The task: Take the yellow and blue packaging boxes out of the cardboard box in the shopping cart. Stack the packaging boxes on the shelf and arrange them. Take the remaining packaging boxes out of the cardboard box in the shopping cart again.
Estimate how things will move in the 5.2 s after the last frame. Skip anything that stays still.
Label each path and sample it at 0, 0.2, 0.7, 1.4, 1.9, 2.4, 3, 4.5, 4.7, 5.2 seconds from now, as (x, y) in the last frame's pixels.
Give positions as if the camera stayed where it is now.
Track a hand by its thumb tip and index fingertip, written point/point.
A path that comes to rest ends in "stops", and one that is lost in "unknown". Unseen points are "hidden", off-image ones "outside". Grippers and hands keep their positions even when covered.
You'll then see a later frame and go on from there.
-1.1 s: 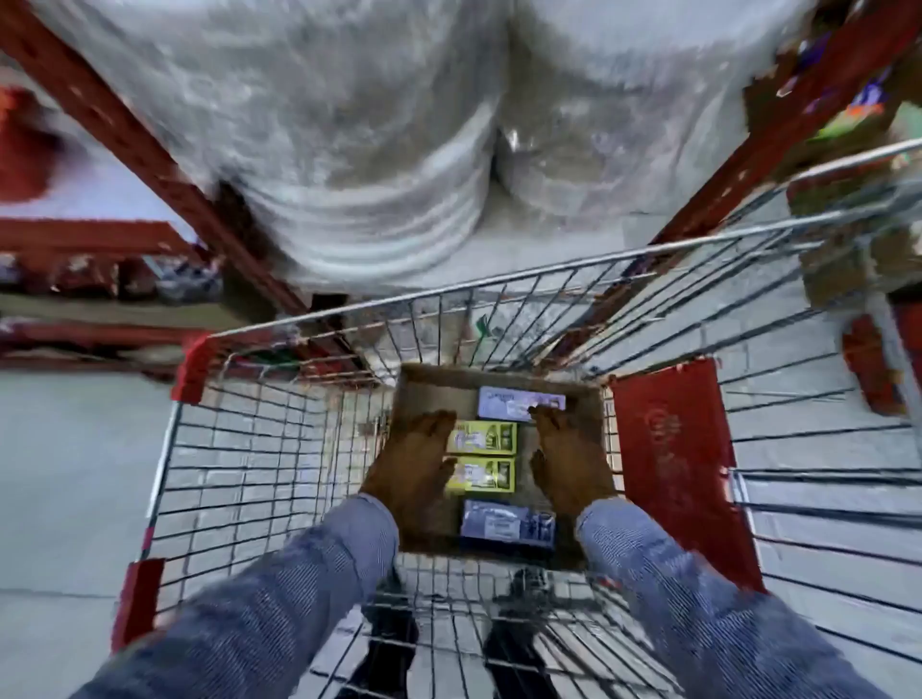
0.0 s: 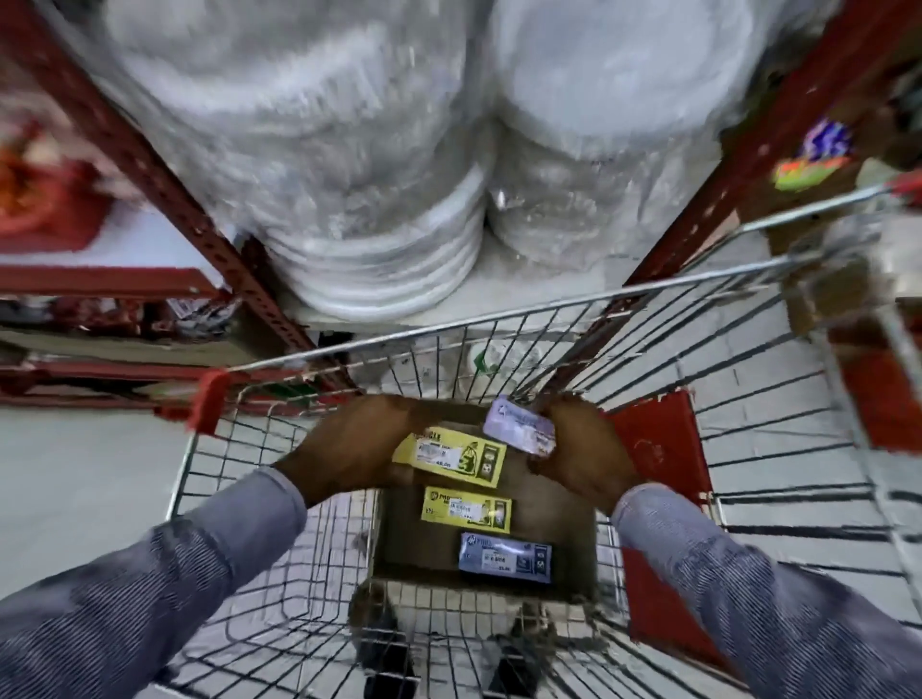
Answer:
yellow packaging box: (449, 454) (397, 416) hidden hidden hidden hidden hidden hidden hidden hidden
blue packaging box: (523, 429) (548, 369) hidden hidden hidden hidden hidden hidden hidden hidden
yellow packaging box: (467, 509) (467, 509) hidden hidden hidden hidden hidden (460, 472) (442, 426) hidden
blue packaging box: (506, 558) (506, 558) hidden hidden hidden hidden hidden (503, 534) (511, 491) hidden
left hand: (433, 478)/(444, 428) (350, 469)/(381, 382) unknown
right hand: (520, 450)/(533, 423) (543, 420)/(559, 360) unknown

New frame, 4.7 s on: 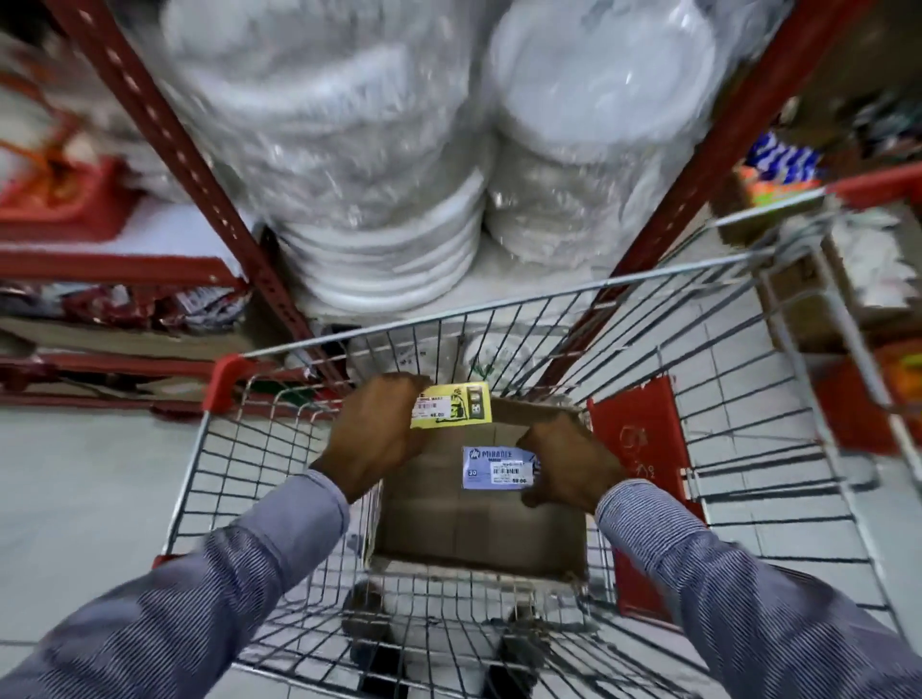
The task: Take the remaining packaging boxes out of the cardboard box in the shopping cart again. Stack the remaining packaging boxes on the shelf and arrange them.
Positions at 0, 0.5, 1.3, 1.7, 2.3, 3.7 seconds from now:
yellow packaging box: (442, 405) outside hidden hidden hidden hidden
blue packaging box: (506, 468) outside hidden hidden hidden hidden
right hand: (522, 507)/(525, 459) outside unknown

